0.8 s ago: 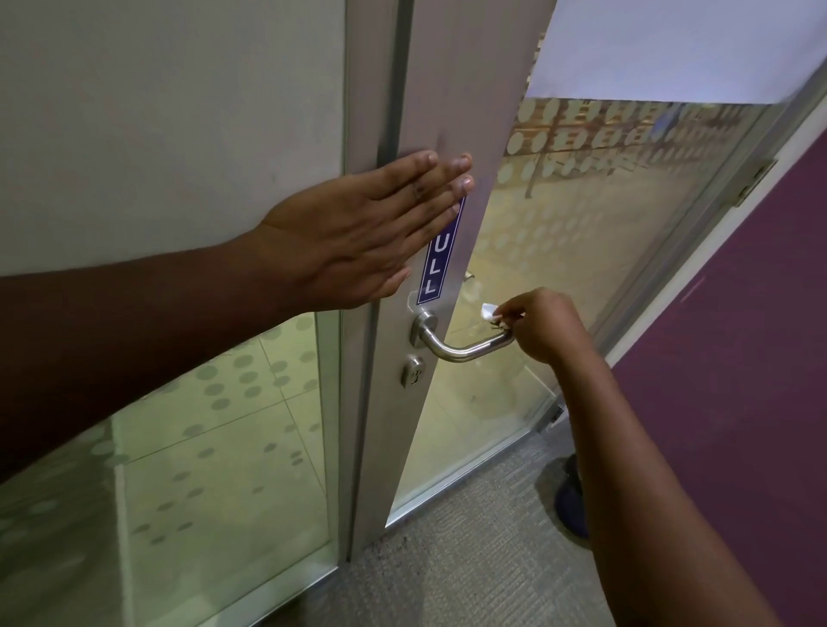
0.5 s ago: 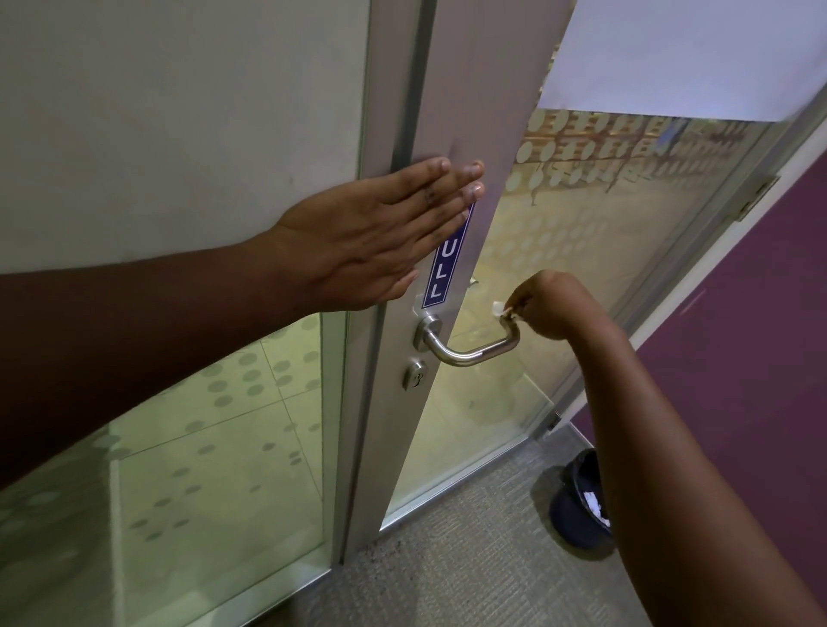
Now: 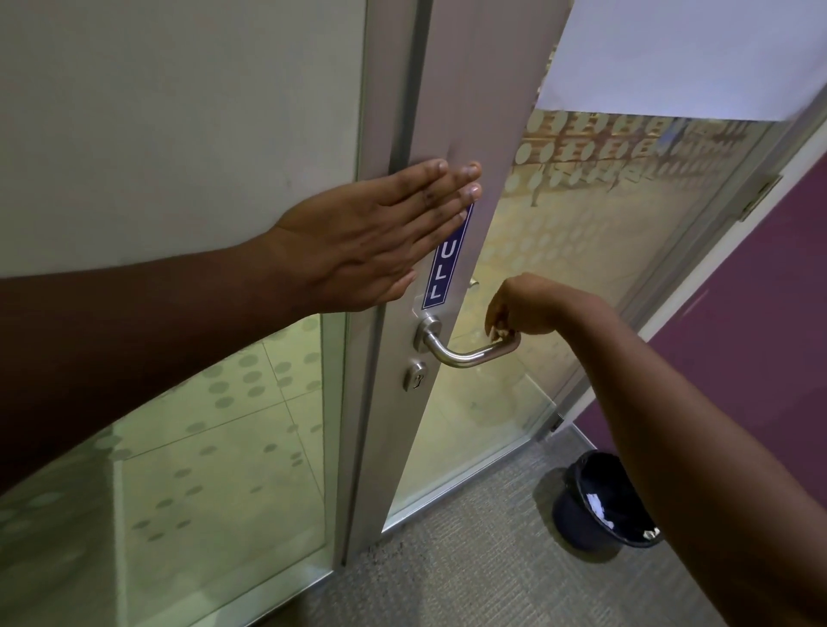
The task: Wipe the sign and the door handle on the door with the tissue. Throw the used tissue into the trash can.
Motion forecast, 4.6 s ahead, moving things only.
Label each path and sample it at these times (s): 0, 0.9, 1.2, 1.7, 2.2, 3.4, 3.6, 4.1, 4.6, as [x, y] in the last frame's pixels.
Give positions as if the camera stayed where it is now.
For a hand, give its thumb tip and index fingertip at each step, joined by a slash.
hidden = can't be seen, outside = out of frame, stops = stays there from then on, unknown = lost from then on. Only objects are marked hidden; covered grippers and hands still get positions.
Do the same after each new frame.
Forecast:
crumpled stained white tissue: [498, 335] [447, 344] [468, 346] [505, 350] [464, 373] [618, 395] [658, 400] [771, 398] [770, 456]
right hand: [506, 322]/[485, 328] [454, 331]/[443, 329] [488, 341]/[465, 336] [511, 349]/[506, 335] [465, 373]/[459, 356] [622, 395]/[617, 375] [658, 401]/[652, 389] [769, 413]/[762, 397] [784, 434]/[775, 421]

